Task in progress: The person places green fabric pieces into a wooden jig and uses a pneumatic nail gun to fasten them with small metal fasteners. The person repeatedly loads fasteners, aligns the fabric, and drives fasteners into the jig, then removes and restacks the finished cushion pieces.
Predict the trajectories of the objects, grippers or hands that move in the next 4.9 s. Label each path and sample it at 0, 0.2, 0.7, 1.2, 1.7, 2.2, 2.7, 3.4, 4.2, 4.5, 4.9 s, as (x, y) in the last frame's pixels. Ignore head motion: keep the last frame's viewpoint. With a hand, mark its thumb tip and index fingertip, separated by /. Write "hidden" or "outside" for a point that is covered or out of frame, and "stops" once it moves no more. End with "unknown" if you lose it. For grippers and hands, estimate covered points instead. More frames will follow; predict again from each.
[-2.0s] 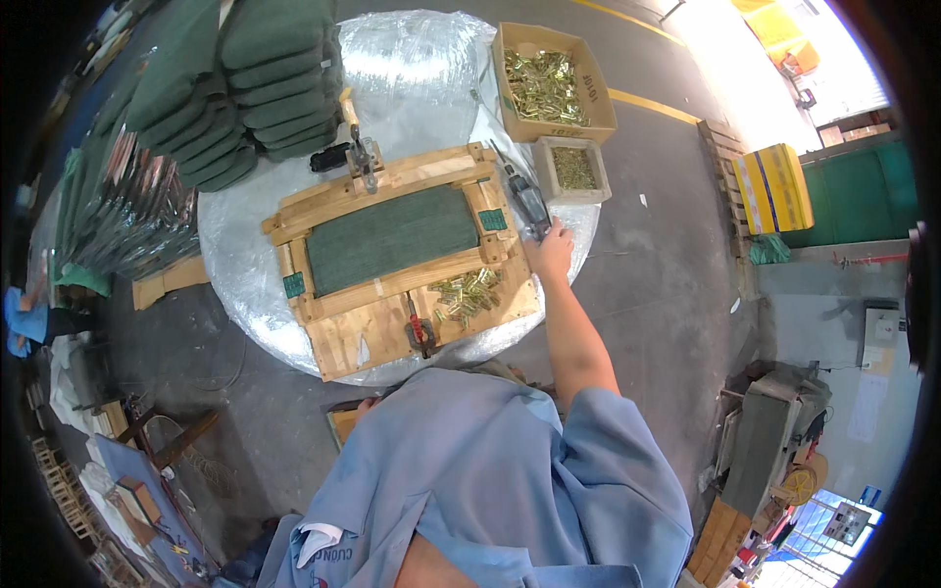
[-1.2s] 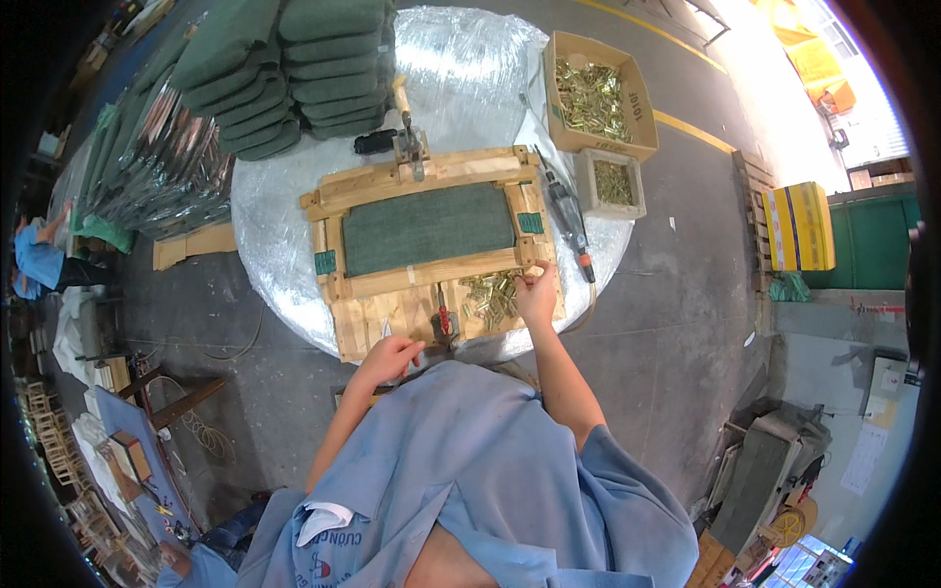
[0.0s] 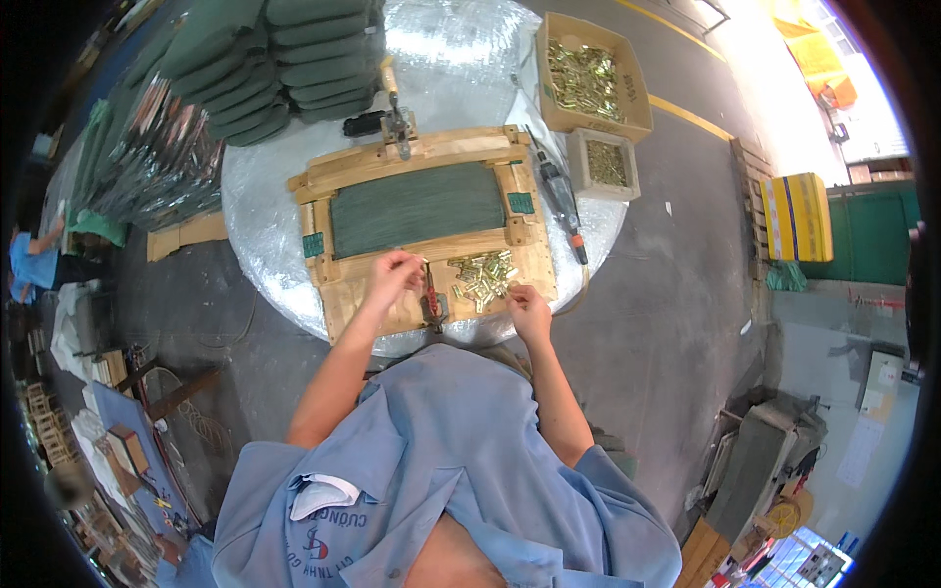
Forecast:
grey pneumatic screwdriver: (559, 194) (559, 194) (559, 194) (559, 194) (559, 194) (566, 189) (560, 193) (520, 269) (597, 276) (620, 287) (651, 202)
small brass bracket: (421, 268) (367, 235) (337, 205) (337, 213) (337, 211) hidden hidden hidden hidden hidden hidden
small brass bracket: (509, 293) (509, 292) (519, 279) (497, 191) (507, 177) hidden hidden hidden hidden hidden hidden
left hand: (419, 256)/(421, 263) (367, 229)/(366, 237) (338, 209)/(333, 211) (338, 215)/(329, 221) (338, 215)/(329, 225) (344, 245)/(341, 254) (402, 313)/(398, 312) (520, 236)/(525, 251) (569, 242)/(593, 256) (538, 299)/(546, 312) outside/(807, 573)
right hand: (509, 299)/(515, 293) (507, 297)/(513, 294) (518, 279)/(520, 283) (500, 197)/(508, 200) (509, 179)/(519, 181) (553, 208)/(579, 194) (555, 208)/(570, 186) (522, 287)/(528, 257) (600, 286)/(601, 239) (616, 278)/(618, 261) (629, 184)/(652, 178)

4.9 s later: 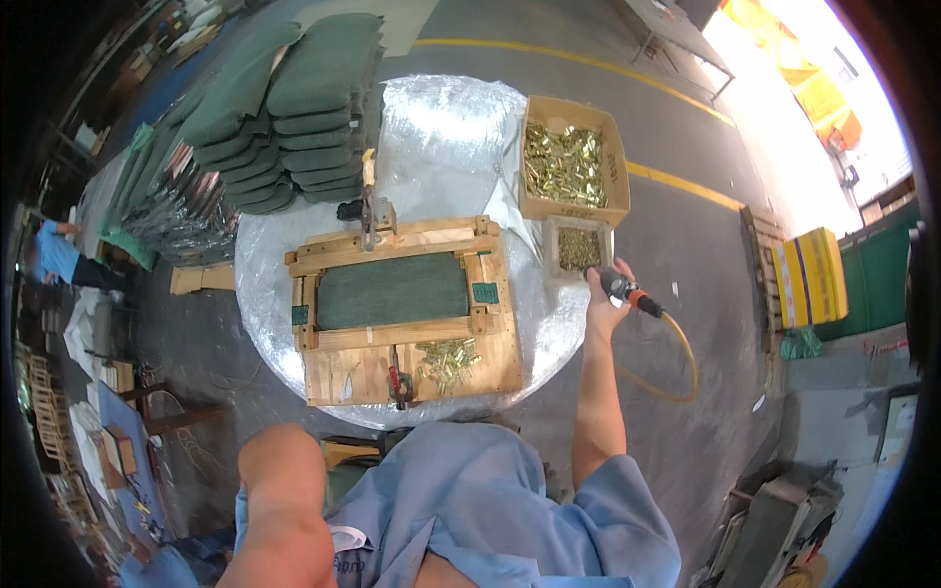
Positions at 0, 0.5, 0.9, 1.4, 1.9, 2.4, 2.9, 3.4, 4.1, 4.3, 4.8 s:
grey pneumatic screwdriver: (616, 287) (602, 295) (610, 290) (629, 301) (602, 308) (531, 351) (516, 360) (510, 365) (521, 366) stops
handful of small screws: hidden hidden hidden hidden hidden hidden (399, 334) (402, 337) (412, 355) (414, 356) (422, 352)
right hand: (593, 270)/(619, 261) (584, 284)/(604, 272) (594, 282)/(611, 273) (609, 278)/(638, 267) (589, 300)/(624, 277) (506, 362)/(536, 319) (491, 374)/(520, 329) (481, 374)/(506, 335) (493, 372)/(522, 337) stops

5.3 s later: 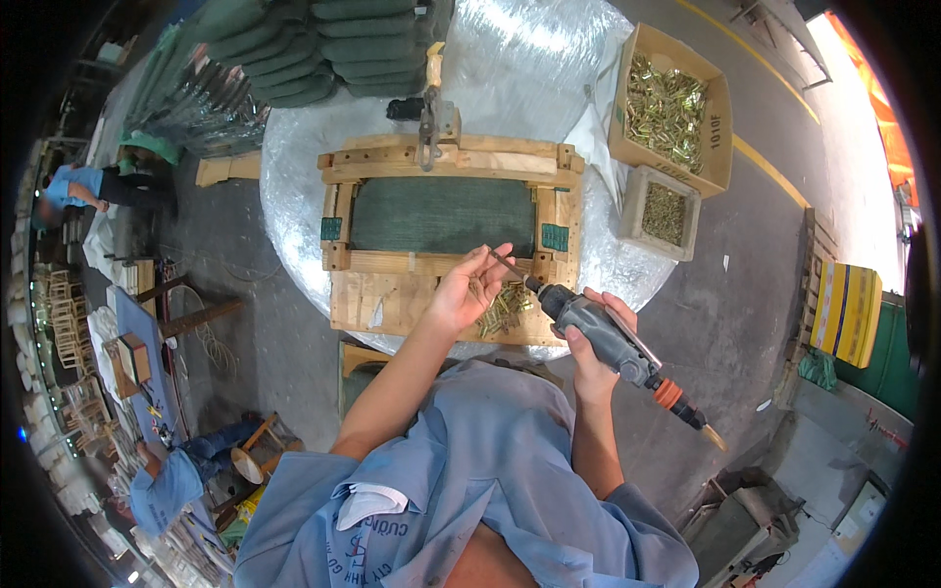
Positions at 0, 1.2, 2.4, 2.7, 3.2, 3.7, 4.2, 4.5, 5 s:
grey pneumatic screwdriver: (600, 332) (613, 221) (597, 212) (593, 172) (606, 228) (613, 336) (611, 362) stops
handful of small screws: (478, 285) hidden hidden hidden (475, 258) (474, 283) (471, 289) (477, 291) hidden
left hand: (481, 248)/(499, 246) (518, 228)/(536, 204) (523, 227)/(538, 207) (522, 227)/(537, 208) (469, 223)/(482, 211) (470, 246)/(489, 231) (471, 254)/(485, 237) (477, 256)/(492, 239) (486, 258)/(507, 262)
right hand: (567, 328)/(604, 295) (577, 209)/(613, 186) (565, 203)/(600, 179) (553, 172)/(577, 148) (568, 217)/(597, 195) (580, 326)/(627, 298) (575, 348)/(625, 323) stops

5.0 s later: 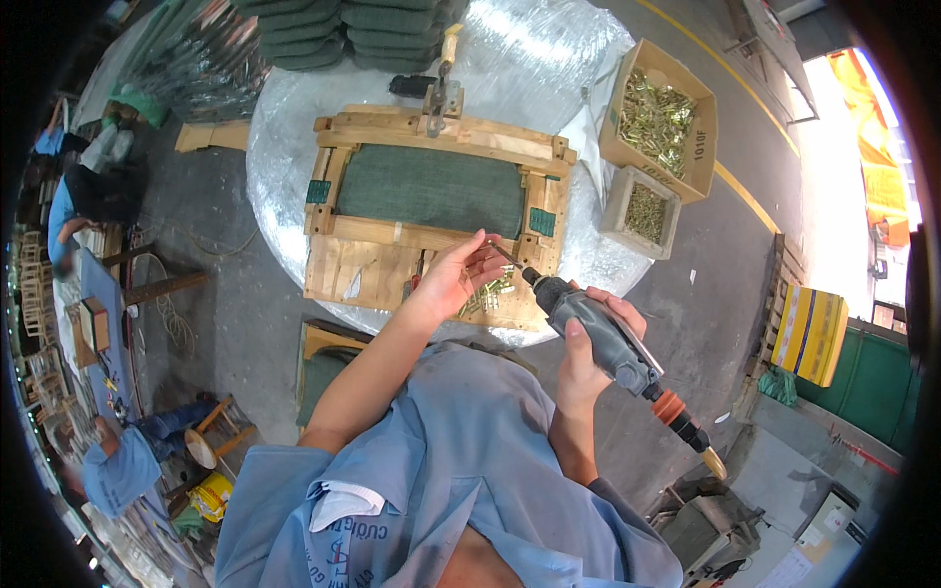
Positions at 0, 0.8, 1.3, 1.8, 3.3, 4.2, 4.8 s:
grey pneumatic screwdriver: (601, 335) (618, 267) (604, 203) (600, 178) (447, 314) (437, 293) (366, 150)
left hand: (476, 232)/(495, 239) (468, 210)/(483, 224) (457, 199)/(468, 216) (457, 202)/(467, 220) (387, 228)/(398, 241) (388, 226)/(399, 237) (355, 196)/(361, 175)
right hand: (569, 319)/(614, 298) (584, 248)/(624, 232) (574, 188)/(604, 172) (560, 171)/(586, 156) (427, 301)/(481, 275) (412, 276)/(469, 253) (343, 147)/(377, 118)

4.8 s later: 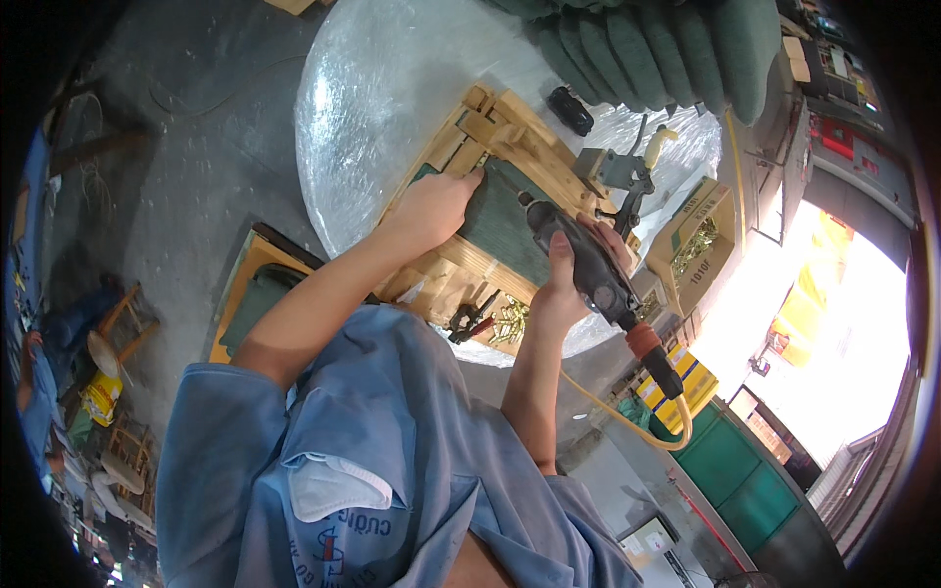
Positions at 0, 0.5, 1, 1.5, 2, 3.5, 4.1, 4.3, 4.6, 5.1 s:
grey pneumatic screwdriver: (585, 265) (574, 227) (549, 203) (557, 191) (553, 175) (546, 420) (592, 295) (577, 243) (570, 213) (575, 211)
left hand: (460, 200)/(473, 174) (455, 197)/(475, 169) (466, 198)/(472, 174) (469, 198)/(471, 177) (467, 195)/(474, 173) (412, 245)/(419, 250) (434, 169)/(434, 183) (450, 155)/(442, 159) (449, 155)/(442, 159) (438, 143)/(439, 147)
right hand: (561, 234)/(605, 228) (547, 205)/(589, 199) (520, 186)/(567, 176) (526, 176)/(570, 160) (518, 161)/(561, 141) (536, 357)/(576, 332) (581, 256)/(622, 241) (559, 213)/(599, 198) (541, 193)/(583, 176) (526, 177)/(560, 156)

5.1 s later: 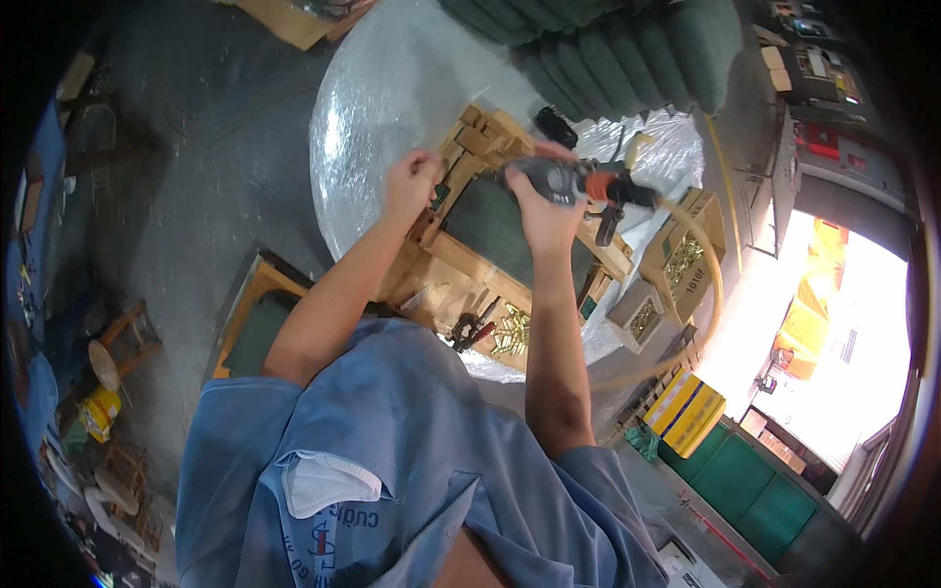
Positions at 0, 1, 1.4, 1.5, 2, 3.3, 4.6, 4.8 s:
grey pneumatic screwdriver: (553, 179) (557, 381) (593, 328) stops
wooden jig clamping bar: (493, 275) (493, 275) (493, 275) (493, 275) (493, 275) (494, 274) (479, 268) (473, 269)
left hand: (436, 159)/(437, 163) (438, 284)/(438, 276) (439, 281)/(446, 272) (465, 258)/(471, 248) (640, 100)/(603, 102) (452, 268)/(452, 255) (436, 265)/(454, 243) (435, 265)/(453, 244)
right hand: (514, 176)/(542, 156) (557, 382)/(552, 363) (577, 328)/(563, 301) (571, 324)/(552, 301) (566, 327)/(554, 313) (449, 289)/(442, 294) (468, 290)/(498, 273) (466, 290)/(498, 275)

